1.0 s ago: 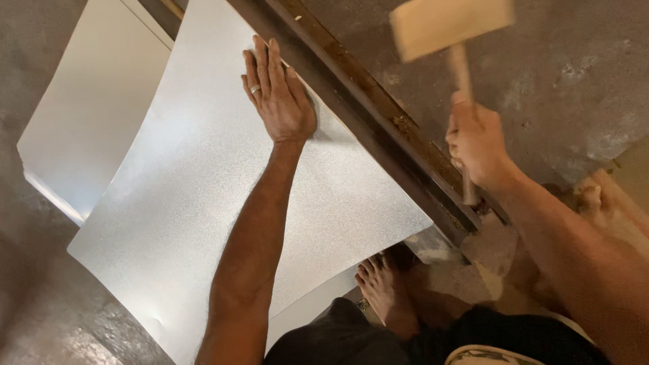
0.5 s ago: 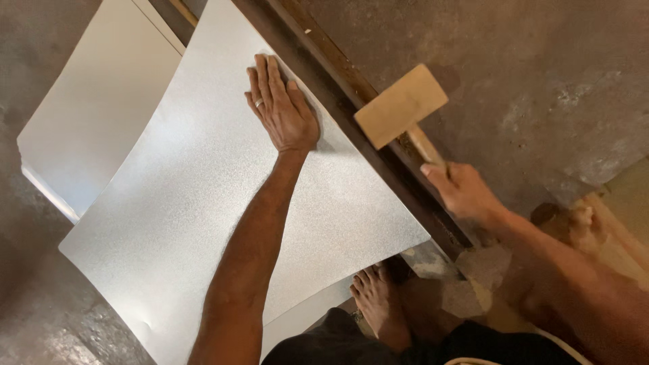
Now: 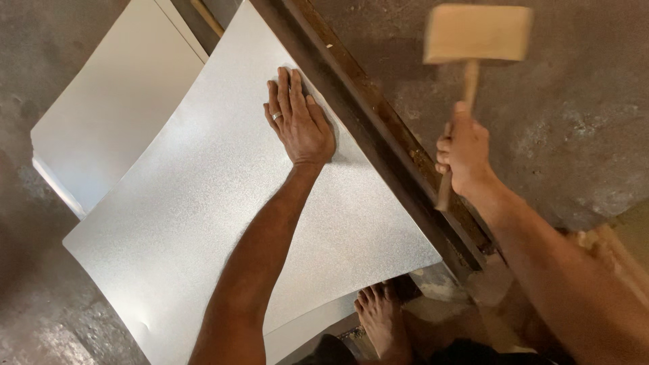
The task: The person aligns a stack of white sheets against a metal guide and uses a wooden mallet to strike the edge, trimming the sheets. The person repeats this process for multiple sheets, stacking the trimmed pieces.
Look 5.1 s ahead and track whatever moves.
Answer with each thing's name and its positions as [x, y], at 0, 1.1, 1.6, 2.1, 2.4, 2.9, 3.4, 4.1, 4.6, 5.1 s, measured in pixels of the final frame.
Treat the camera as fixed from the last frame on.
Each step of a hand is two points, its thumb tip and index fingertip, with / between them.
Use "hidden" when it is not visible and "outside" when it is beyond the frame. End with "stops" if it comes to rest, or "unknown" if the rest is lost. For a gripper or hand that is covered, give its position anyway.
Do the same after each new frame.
wooden mallet: [474, 61] [368, 66] [522, 94] stops
pair of white metal sheets: [228, 203] [228, 202] [236, 236] [236, 236] [236, 236] [241, 218] [279, 170] [314, 167] [305, 176] [311, 128]
left hand: [310, 98]/[294, 70] [309, 111]/[294, 84] [391, 325]/[376, 286] outside outside [274, 305]/[287, 308] [282, 272]/[297, 270] [294, 296]/[301, 284] unknown
right hand: [465, 118]/[452, 148] [405, 99]/[411, 120] [566, 168]/[595, 169] outside [639, 191]/[633, 178] [385, 153]/[396, 131] [456, 119]/[464, 121] [459, 182]/[471, 157] [433, 167]/[440, 133] [425, 268]/[418, 233]

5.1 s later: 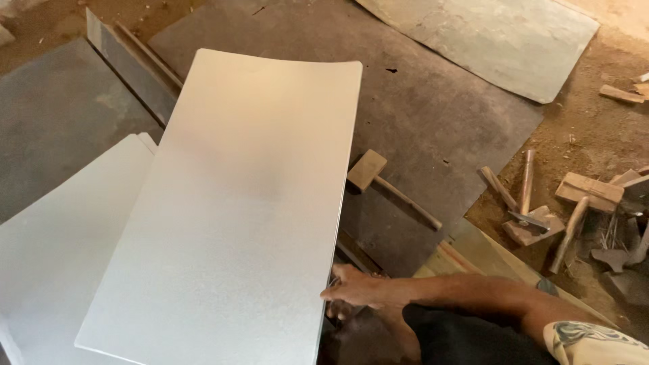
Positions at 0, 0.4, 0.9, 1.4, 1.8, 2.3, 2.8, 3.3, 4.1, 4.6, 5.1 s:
wooden mallet: [377, 179] [377, 179] [377, 179] [377, 179] [377, 179] [377, 179] [377, 179] [377, 179] [377, 179] [377, 180] [400, 226]
pair of white metal sheets: [243, 203] [206, 261] [178, 282] [179, 295] [156, 288] [195, 279] [190, 280] [210, 265] [170, 283] [181, 262] [188, 263]
left hand: [292, 352]/[280, 343] [305, 362]/[296, 348] outside outside outside outside outside outside [301, 244]/[310, 223] [305, 246]/[302, 235] [305, 251]/[303, 240]
right hand: [328, 283]/[324, 266] [359, 194]/[362, 169] [358, 234]/[358, 221] [338, 241]/[344, 240] [281, 260]/[263, 230] [353, 250]/[353, 254] [359, 239]/[354, 233] [352, 235]/[353, 234] [333, 257]/[338, 258] [390, 209]/[399, 192] [411, 266]/[418, 269]

